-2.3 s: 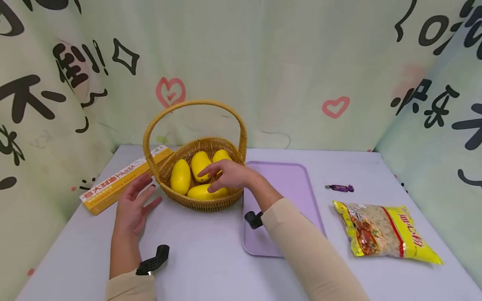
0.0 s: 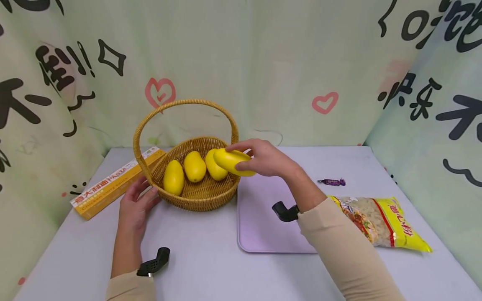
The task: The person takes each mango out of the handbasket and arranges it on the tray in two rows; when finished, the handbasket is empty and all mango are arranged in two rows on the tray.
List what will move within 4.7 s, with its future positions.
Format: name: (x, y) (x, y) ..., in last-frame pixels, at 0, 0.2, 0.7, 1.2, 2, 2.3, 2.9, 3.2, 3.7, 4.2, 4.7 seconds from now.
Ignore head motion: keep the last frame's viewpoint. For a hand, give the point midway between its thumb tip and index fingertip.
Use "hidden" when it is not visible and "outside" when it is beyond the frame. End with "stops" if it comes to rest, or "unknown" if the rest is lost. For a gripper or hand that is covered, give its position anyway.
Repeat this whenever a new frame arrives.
yellow mango: (234, 162) (246, 161) (264, 166) (264, 171) (256, 177) (253, 176) (252, 176) (252, 176) (250, 170) stops
right hand: (238, 160) (249, 157) (266, 161) (268, 165) (259, 171) (257, 169) (257, 168) (257, 166) (254, 156) (241, 155) (223, 161)

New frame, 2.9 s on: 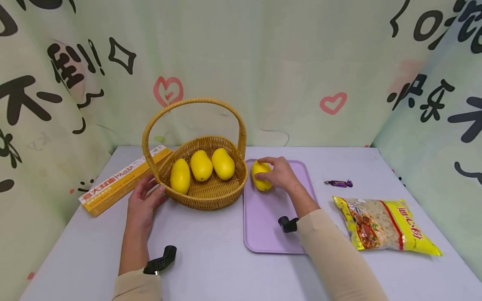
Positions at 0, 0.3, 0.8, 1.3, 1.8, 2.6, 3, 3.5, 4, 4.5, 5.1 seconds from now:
yellow mango: (223, 164) (223, 164) (223, 164) (223, 164) (223, 164) (223, 165) (224, 166) (223, 168) (222, 168) (217, 158) (214, 157)
right hand: (264, 168) (263, 166) (261, 156) (248, 155) (230, 160) (218, 156) (219, 157) (221, 161) (221, 161) (219, 152) (214, 151)

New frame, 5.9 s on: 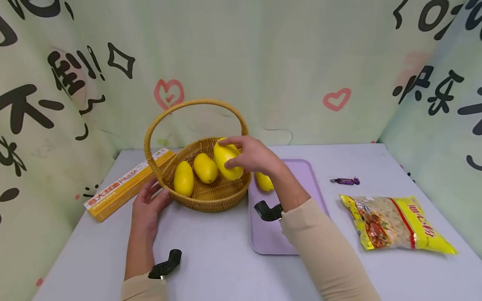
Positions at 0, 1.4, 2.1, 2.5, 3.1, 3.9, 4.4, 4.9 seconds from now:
yellow mango: (228, 160) (284, 159) (296, 169) (298, 174) (294, 173) stops
right hand: (229, 155) (285, 154) (297, 163) (298, 168) (296, 168) (291, 157) (268, 150) (242, 151)

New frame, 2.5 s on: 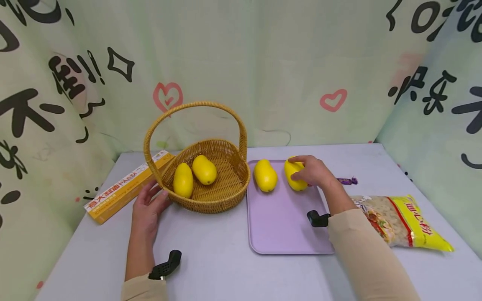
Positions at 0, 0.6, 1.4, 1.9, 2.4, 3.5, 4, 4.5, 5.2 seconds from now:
yellow mango: (204, 170) (204, 170) (204, 170) (204, 170) (204, 170) (204, 170) (204, 169) (204, 169) (202, 157)
right hand: (296, 169) (294, 168) (289, 158) (266, 151) (241, 152) (209, 153) (207, 161) (207, 163) (206, 151)

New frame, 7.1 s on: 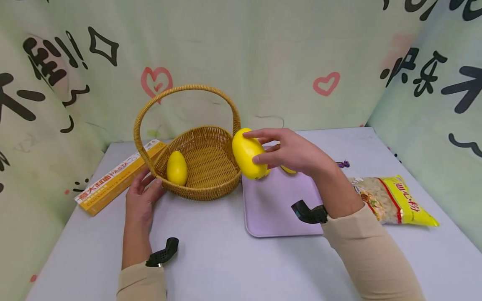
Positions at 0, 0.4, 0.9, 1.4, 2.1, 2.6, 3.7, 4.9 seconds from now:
yellow mango: (249, 154) (263, 164) (273, 180) (272, 196) (267, 199) (261, 196) stops
right hand: (257, 149) (270, 159) (278, 175) (273, 190) (270, 194) (271, 191) (237, 148) (192, 147)

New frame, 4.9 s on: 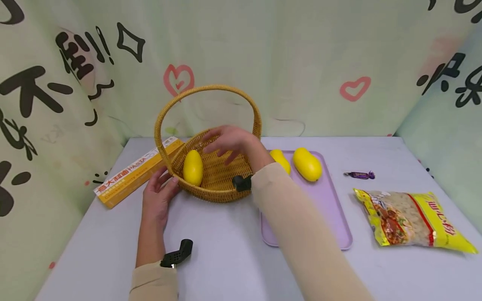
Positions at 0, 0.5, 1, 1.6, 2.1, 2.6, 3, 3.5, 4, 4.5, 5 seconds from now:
yellow mango: (193, 168) (193, 168) (196, 172) (203, 158) (218, 151) (227, 151) (239, 154) (255, 160) (278, 167) (299, 186) (319, 203)
right hand: (210, 147) (197, 154) (194, 166) (205, 150) (220, 142) (230, 140) (242, 144) (260, 149) (285, 156) (304, 174) (324, 190)

